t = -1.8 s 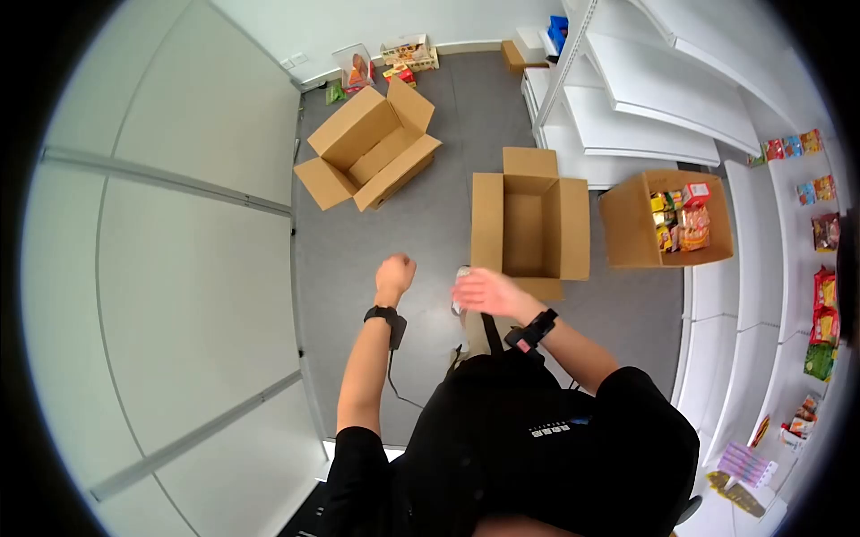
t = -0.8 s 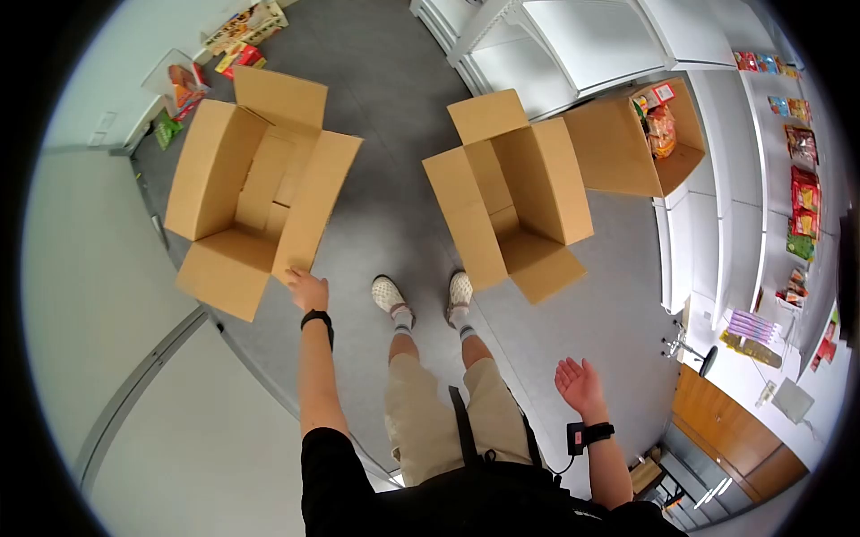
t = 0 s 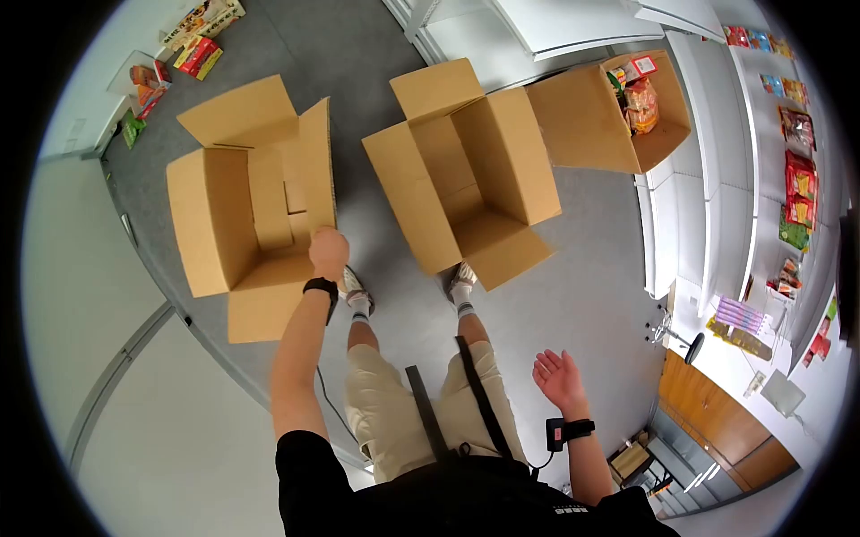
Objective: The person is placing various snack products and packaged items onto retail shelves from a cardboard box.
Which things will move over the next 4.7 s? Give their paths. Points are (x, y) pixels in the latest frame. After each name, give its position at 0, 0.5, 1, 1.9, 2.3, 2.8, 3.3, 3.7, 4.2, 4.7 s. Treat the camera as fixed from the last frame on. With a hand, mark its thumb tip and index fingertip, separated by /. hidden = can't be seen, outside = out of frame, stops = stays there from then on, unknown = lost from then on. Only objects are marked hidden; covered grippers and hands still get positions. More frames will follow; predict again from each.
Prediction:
empty open cardboard box: (263, 204) (368, 212) (383, 204) (374, 203) stops
cardboard box filled with snacks: (614, 111) (614, 111) (614, 111) (614, 111) (614, 111) (614, 111) (614, 111) (605, 106) (573, 121) (586, 131)
left hand: (334, 235)/(329, 237) (438, 219)/(410, 198) (456, 246)/(433, 225) (381, 337)/(372, 334) (416, 314)/(407, 315) (510, 171)/(500, 176) (545, 152)/(535, 163) (527, 167)/(514, 180) (512, 173)/(497, 190) (539, 180)/(527, 199)
right hand: (565, 352)/(547, 353) (606, 332)/(591, 335) (597, 332)/(582, 335) (606, 263)/(592, 262) (638, 201)/(625, 200) (673, 184)/(662, 181) (673, 172)/(661, 174) (651, 129)/(643, 130) (641, 113)/(643, 117) (648, 125)/(651, 130)

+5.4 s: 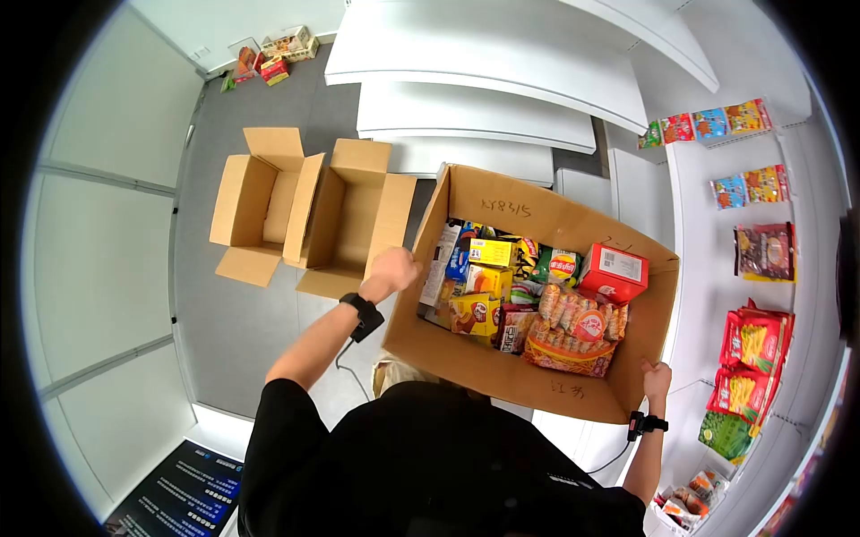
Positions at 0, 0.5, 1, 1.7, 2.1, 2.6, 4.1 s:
cardboard box filled with snacks: (532, 293) (529, 271) (522, 261) (454, 244) (463, 236) stops
red and white carton: (614, 273) (614, 273) (614, 273) (614, 273) (614, 273) (614, 273) (569, 240)
left hand: (421, 264)/(406, 270) (411, 239)/(394, 241) (391, 232)/(378, 233) (345, 196)/(333, 195) (374, 212)/(367, 194) (513, 362)/(510, 352) (556, 257)/(569, 217)
right hand: (646, 359)/(648, 371) (650, 342)/(653, 351) (639, 336)/(640, 344) (549, 319)/(552, 332) (584, 342)/(578, 336) (662, 457)/(653, 445) (718, 346)/(707, 338)

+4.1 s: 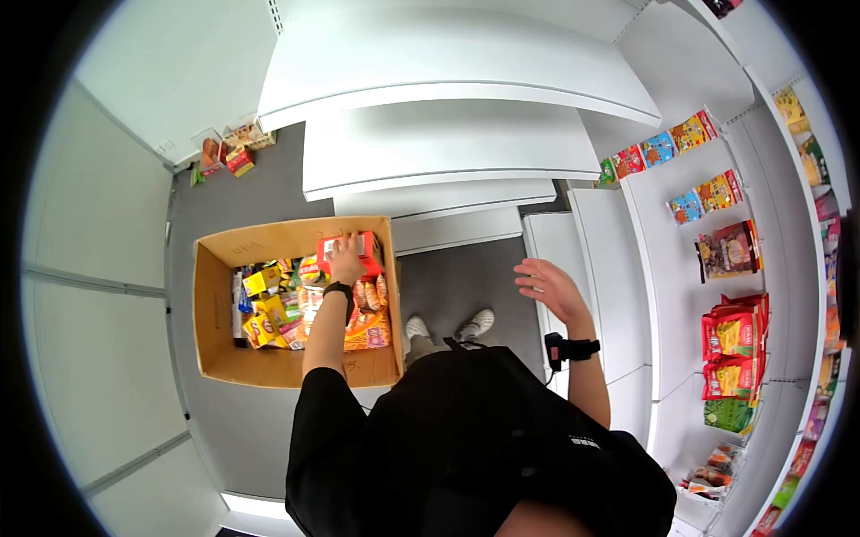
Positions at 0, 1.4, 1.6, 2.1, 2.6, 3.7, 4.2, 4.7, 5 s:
red and white carton: (351, 252) (342, 256) (344, 250) (539, 268) (602, 243) (591, 218) (583, 236) (608, 235) (612, 235)
left hand: (361, 269)/(354, 230) (354, 265)/(357, 235) (367, 270)/(373, 242) (564, 309)/(586, 270) (638, 270)/(623, 239) (611, 179)/(602, 194) (607, 209)/(587, 216) (598, 232)/(585, 235) (600, 238)/(589, 242)
right hand: (542, 264)/(526, 263) (601, 308)/(586, 307) (608, 301)/(591, 299) (631, 261)/(601, 263) (671, 286)/(651, 272) (648, 223)/(627, 225) (639, 247)/(619, 247) (639, 243)/(629, 245) (634, 252)/(623, 268)

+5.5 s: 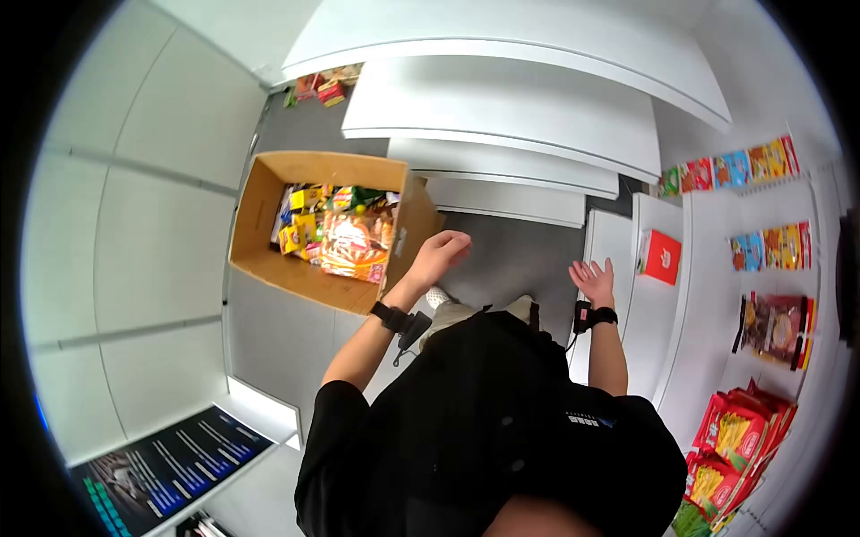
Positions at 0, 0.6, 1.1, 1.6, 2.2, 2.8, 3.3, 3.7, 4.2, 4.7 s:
clear orange bag of snacks: (356, 244) (337, 247) (349, 236) (359, 227) (314, 230) (299, 204) (551, 324) (690, 398) (755, 321) (772, 208)
left hand: (465, 238)/(470, 239) (333, 252)/(336, 255) (381, 218)/(378, 210) (388, 206)/(386, 196) (316, 233)/(317, 228) (311, 213)/(314, 204) (523, 294)/(531, 287) (659, 377)/(668, 372) (707, 291)/(726, 281) (708, 192)/(716, 187)
right hand: (608, 259)/(590, 262) (445, 211)/(434, 216) (523, 243)/(509, 242) (555, 248)/(542, 246) (479, 220)/(469, 222) (346, 223)/(377, 188) (528, 324)/(588, 277) (649, 385)/(667, 382) (709, 334)/(715, 348) (738, 224)/(746, 246)

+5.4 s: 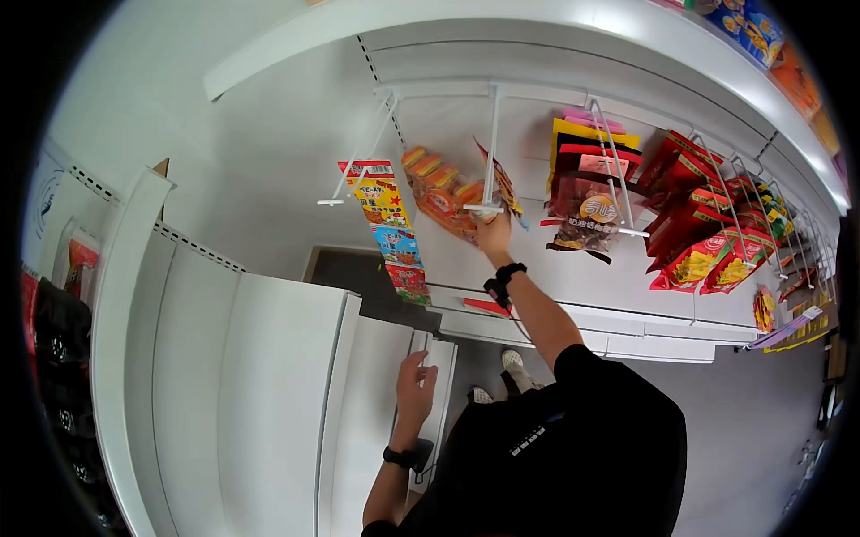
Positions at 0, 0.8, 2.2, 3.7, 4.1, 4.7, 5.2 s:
clear orange bag of snacks: (450, 193) (470, 182) stops
long strip of colorful snack packets: (390, 234) (390, 234) (390, 234) (390, 234) (395, 245) (395, 260) (425, 325)
left hand: (434, 369)/(427, 355) (437, 358)/(430, 345) (488, 435)/(482, 427) (427, 477)/(426, 467) (404, 464)/(405, 454) (388, 459)/(390, 449) (400, 411)/(381, 390)
right hand: (472, 214)/(494, 196) (496, 210)/(503, 195) (602, 344)/(593, 349) (436, 257)/(433, 236) (382, 210)/(394, 187) (359, 244)/(356, 241) (422, 360)/(419, 360)

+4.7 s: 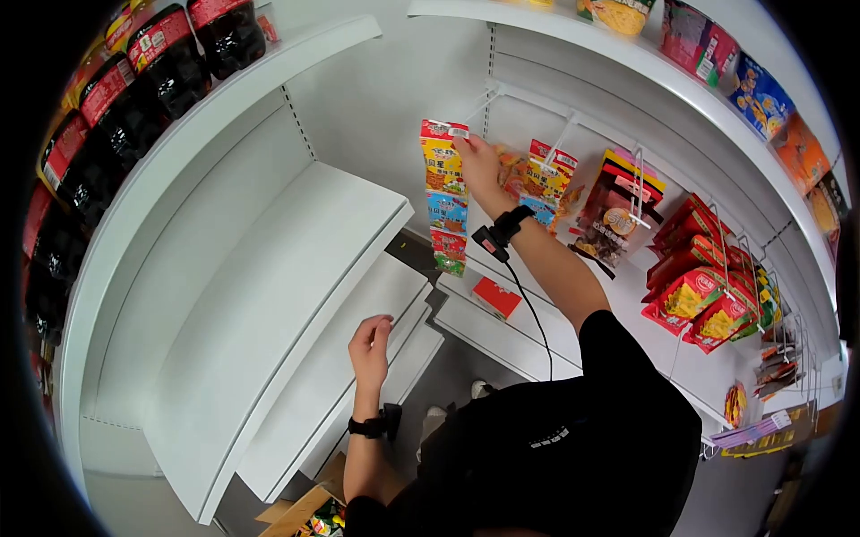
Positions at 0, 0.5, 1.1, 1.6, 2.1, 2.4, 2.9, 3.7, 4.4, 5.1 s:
long strip of colorful snack packets: (447, 200) (449, 259) (452, 303) (440, 308) (488, 339) (542, 361) (645, 403) (706, 422) (720, 426) (719, 437)
short strip of yellow and blue snack packets: (546, 184) (546, 184) (541, 180) (533, 186) (575, 280) (677, 370) (725, 477) (762, 468) (795, 412) (789, 402)
left hand: (384, 323)/(389, 319) (431, 260)/(422, 240) (454, 274)/(459, 269) (448, 296)/(452, 291) (520, 330)/(524, 324) (621, 392)/(622, 386) (722, 442)/(721, 439) (766, 431)/(764, 431) (779, 443)/(779, 440) (782, 454)/(782, 451)
right hand: (457, 139)/(452, 140) (470, 222)/(464, 228) (564, 166)/(592, 161) (557, 163)/(553, 166) (631, 268)/(622, 264) (724, 391)/(716, 389) (758, 487)/(756, 482) (784, 469)/(782, 466) (814, 416)/(812, 413) (812, 407)/(810, 403)

